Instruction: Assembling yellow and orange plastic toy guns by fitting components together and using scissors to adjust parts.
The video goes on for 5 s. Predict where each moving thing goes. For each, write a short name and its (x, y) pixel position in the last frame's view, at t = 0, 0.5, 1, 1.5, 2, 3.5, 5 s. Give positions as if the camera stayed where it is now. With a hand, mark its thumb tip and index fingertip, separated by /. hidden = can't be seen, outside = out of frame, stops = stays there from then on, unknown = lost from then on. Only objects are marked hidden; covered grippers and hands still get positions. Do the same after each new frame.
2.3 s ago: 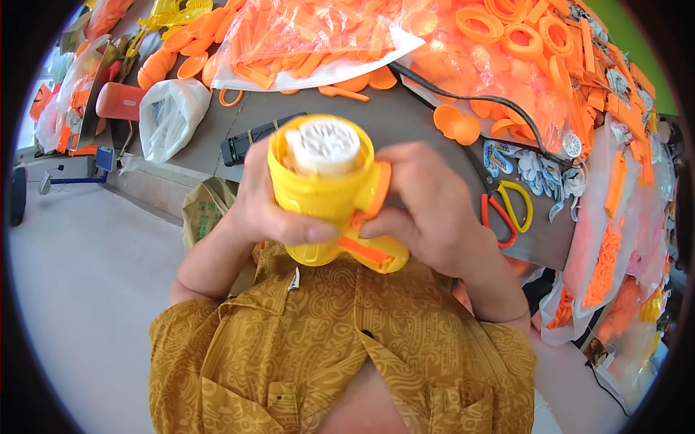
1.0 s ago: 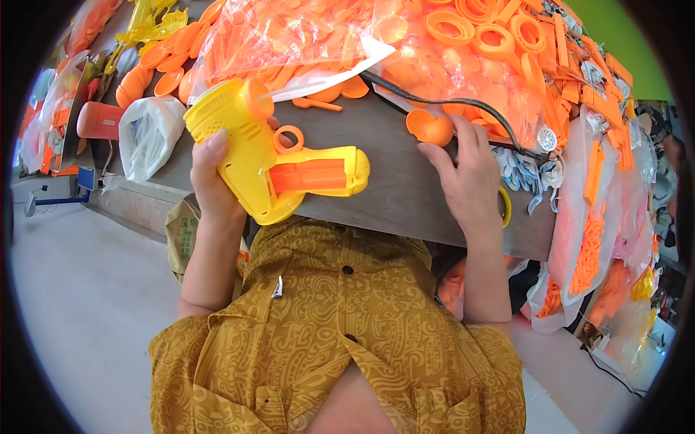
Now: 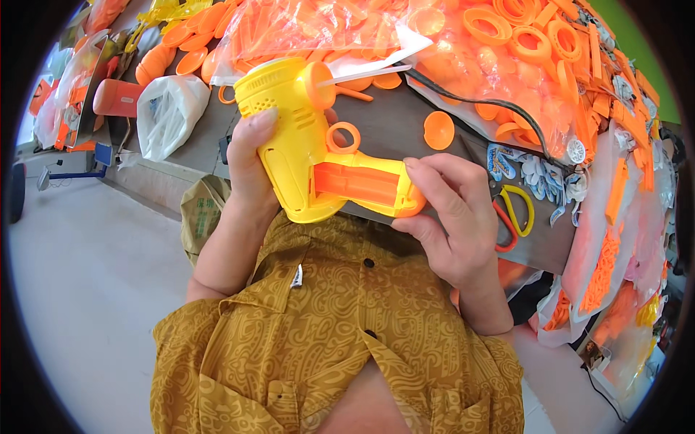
yellow toy bubble gun: (304, 146) (293, 165) (282, 202) (308, 177) (412, 223) (427, 238) (388, 287)
orange dome cap: (416, 193) (423, 219) (417, 262) (409, 229) hidden hidden hidden
left hand: (259, 106)/(310, 79) (242, 169)/(301, 88) (254, 247)/(288, 121) (282, 174)/(310, 111) (405, 267)/(410, 191) (398, 261)/(404, 171) (343, 291)/(382, 233)
right hand: (392, 226)/(409, 165) (401, 255)/(404, 193) (395, 293)/(405, 231) (403, 248)/(402, 206) (390, 272)/(418, 171) (393, 292)/(475, 204) (444, 312)/(413, 271)

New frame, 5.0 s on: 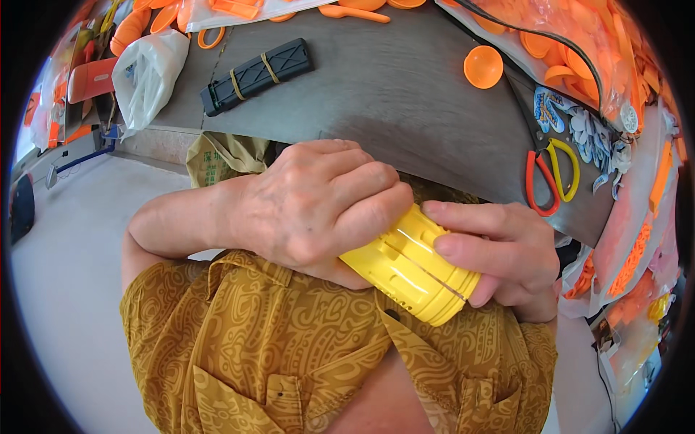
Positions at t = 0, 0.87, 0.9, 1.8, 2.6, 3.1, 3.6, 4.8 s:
yellow toy bubble gun: (410, 260) (419, 250) (420, 247) (415, 233) (374, 198) (340, 147) (354, 147) (385, 166)
orange nozzle ring: hidden hidden hidden hidden hidden hidden (488, 127) (486, 66)
left hand: (358, 255)/(406, 190) (361, 248)/(396, 183) (363, 246)/(395, 180) (389, 278)/(419, 181) (376, 212)/(409, 149) (326, 127)/(362, 89) (302, 107)/(358, 83) (358, 138)/(415, 87)
right hand: (478, 303)/(443, 243) (417, 361)/(450, 202) (411, 352)/(450, 200) (405, 278)/(432, 197) (403, 236)/(425, 143) (624, 53)/(632, 49) (496, 111)/(478, 82) (525, 144)/outside

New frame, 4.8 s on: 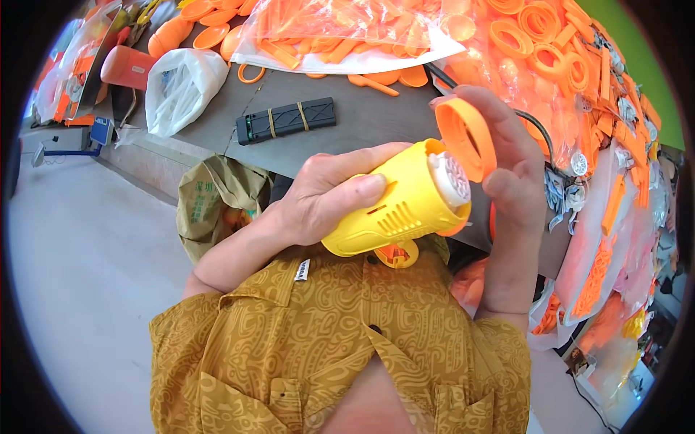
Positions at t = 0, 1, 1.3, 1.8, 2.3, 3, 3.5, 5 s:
yellow toy bubble gun: (393, 204) (391, 227) (387, 230) (371, 227) (365, 234) (394, 218) (408, 179) (401, 178)
orange nozzle ring: (467, 139) (448, 201) (441, 206) (412, 187) (398, 192) (442, 176) (503, 215) hidden
left hand: (381, 181)/(416, 150) (394, 193)/(426, 176) (387, 200)/(417, 181) (368, 197)/(385, 136) (361, 212)/(382, 156) (394, 198)/(411, 120) (375, 217)/(359, 82) (365, 252)/(362, 96)
right hand: (489, 186)/(457, 90) (464, 254)/(433, 174) (459, 250)/(429, 191) (433, 224)/(399, 171) (406, 234)/(417, 188) (443, 250)/(448, 156) (452, 268)/(506, 164) (391, 225)/(431, 159)

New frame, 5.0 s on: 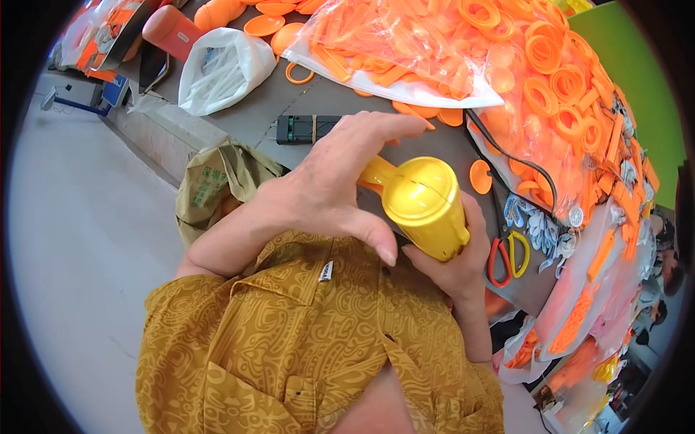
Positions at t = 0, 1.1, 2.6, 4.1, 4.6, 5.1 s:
yellow toy bubble gun: (424, 204) (437, 191) (434, 196) (405, 185) (415, 189) (446, 198)
orange dome cap: hidden hidden (407, 109) (333, 209) (358, 229) (417, 247)
scissors with red and yellow handles: (504, 241) (504, 241) (504, 241) (504, 269) (516, 268) (536, 282)
left hand: (390, 267)/(415, 125) (410, 231)/(424, 164) (406, 239)/(413, 155) (413, 215)/(446, 132) (421, 205)/(443, 129) (437, 197)/(468, 139)
right hand: (405, 245)/(455, 193) (397, 231)/(456, 187) (403, 228)/(451, 187) (504, 296)/(512, 257) (506, 298)/(527, 259) (532, 312)/(552, 273)

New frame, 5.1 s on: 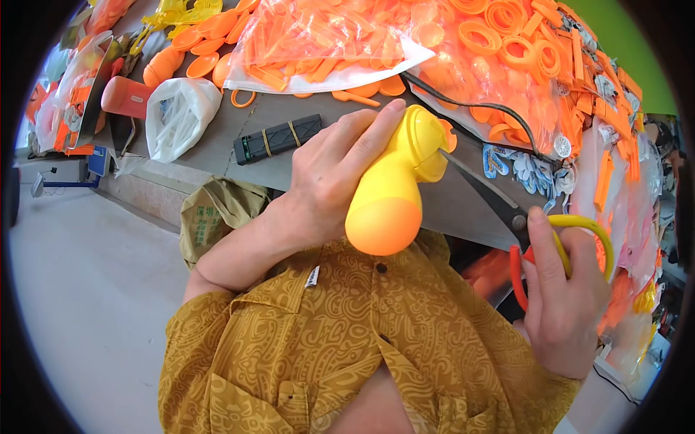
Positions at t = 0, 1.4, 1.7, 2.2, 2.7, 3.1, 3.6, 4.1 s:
yellow toy bubble gun: (400, 168) (401, 162) (383, 145) (385, 154) (385, 163) stops
orange dome cap: (384, 226) (390, 214) (364, 191) (359, 196) (356, 207) (348, 203) (344, 195) (348, 200)
scissors with red and yellow handles: (522, 228) (505, 213) (492, 196) (521, 195) (525, 203) (523, 205) (524, 212) (521, 217)
left hand: (395, 171)/(398, 103) (389, 164)/(406, 104) (377, 156)/(385, 91) (377, 155)/(394, 97) (380, 163)/(404, 107) (381, 161)/(398, 102) (376, 177)/(397, 105) (380, 164)/(402, 103)
right hand: (535, 262)/(539, 213) (510, 245)/(509, 200) (507, 216)/(502, 182) (548, 222)/(531, 182) (537, 234)/(529, 186) (518, 262)/(528, 192) (525, 259)/(529, 199) (512, 273)/(528, 205)

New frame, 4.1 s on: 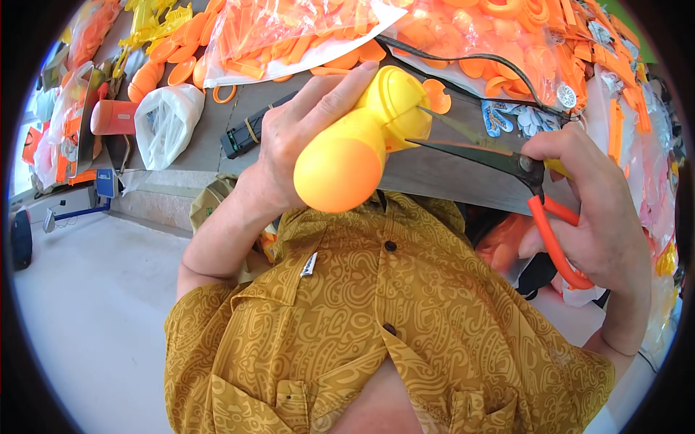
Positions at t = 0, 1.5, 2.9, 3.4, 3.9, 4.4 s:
yellow toy bubble gun: (367, 128) (380, 220) (370, 205) (364, 223) (359, 179) (379, 117)
orange dome cap: (339, 175) (344, 314) (349, 259) (327, 284) (333, 266) (373, 188)
scissors with red and yellow handles: (529, 169) (515, 238) (493, 223) (495, 220) (483, 233) (464, 185)
left hand: (369, 133)/(376, 64) (378, 212)/(438, 220) (357, 200)/(407, 156) (359, 214)/(413, 187) (361, 188)/(393, 142) (379, 120)/(388, 65)
right hand: (529, 236)/(536, 156) (542, 288)/(531, 242) (332, 303)/(373, 252) (489, 291)/(515, 262) (502, 267)/(489, 270) (508, 153)/(427, 203)

